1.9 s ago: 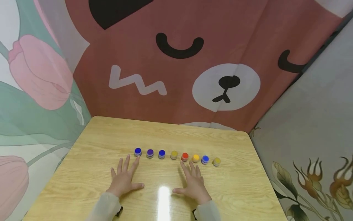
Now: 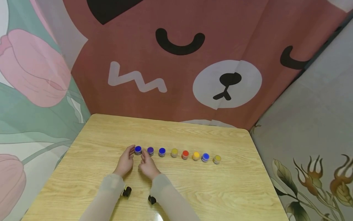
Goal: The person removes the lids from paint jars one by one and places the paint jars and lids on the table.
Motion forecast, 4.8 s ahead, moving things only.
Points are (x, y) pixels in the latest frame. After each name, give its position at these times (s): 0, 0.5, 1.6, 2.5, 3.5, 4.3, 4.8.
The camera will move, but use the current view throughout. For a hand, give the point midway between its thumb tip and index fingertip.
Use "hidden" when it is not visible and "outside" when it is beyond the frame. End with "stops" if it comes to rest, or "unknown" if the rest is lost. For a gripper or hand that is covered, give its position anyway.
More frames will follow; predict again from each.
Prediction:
blue paint jar: (138, 152) (137, 157) (137, 165) stops
blue paint jar lid: (138, 149) (137, 154) (137, 162) stops
left hand: (134, 152) (135, 155) (136, 160) stops
right hand: (143, 158) (142, 159) (141, 165) stops

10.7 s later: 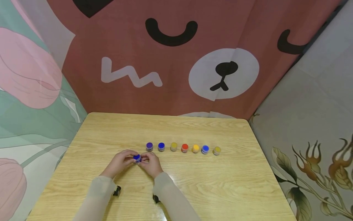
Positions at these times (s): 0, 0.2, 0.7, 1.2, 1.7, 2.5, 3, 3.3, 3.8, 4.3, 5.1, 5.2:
blue paint jar: (137, 160) (137, 160) (137, 160) (138, 158) (137, 156) (137, 151) (137, 149) stops
blue paint jar lid: (137, 157) (137, 157) (137, 157) (132, 155) (131, 160) (132, 165) stops
left hand: (138, 158) (138, 158) (137, 158) (133, 155) (133, 161) (134, 165) (134, 167) (134, 167) (135, 167) (135, 167) (136, 163) (139, 161)
right hand: (140, 161) (140, 161) (138, 161) (139, 160) (139, 158) (140, 154) (140, 152) (139, 152) (139, 151) (139, 152) (147, 156) (150, 155)

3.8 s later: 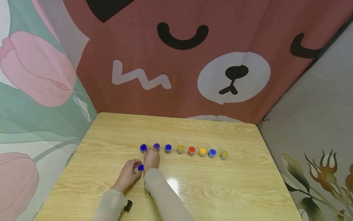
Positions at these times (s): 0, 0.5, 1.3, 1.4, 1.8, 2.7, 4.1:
purple paint jar: (157, 147) (157, 147) (157, 147) (157, 147) (157, 147) (157, 151) (156, 157)
purple paint jar lid: (157, 145) (157, 145) (157, 145) (157, 145) (157, 145) (157, 147) (156, 154)
left hand: (142, 168) (142, 168) (143, 164) (146, 162) (151, 154) (152, 151) (155, 155)
right hand: (146, 153) (146, 153) (154, 158) (157, 157) (159, 153) (161, 153) (160, 158)

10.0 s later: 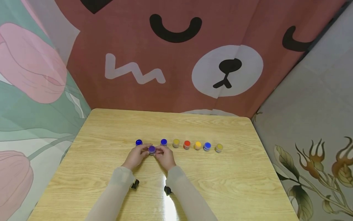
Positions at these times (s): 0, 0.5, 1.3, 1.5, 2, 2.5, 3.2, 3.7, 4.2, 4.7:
purple paint jar lid: (152, 149) (152, 148) (152, 148) (152, 148) (152, 148) (152, 148) (152, 148) (152, 148) (149, 147) (145, 152)

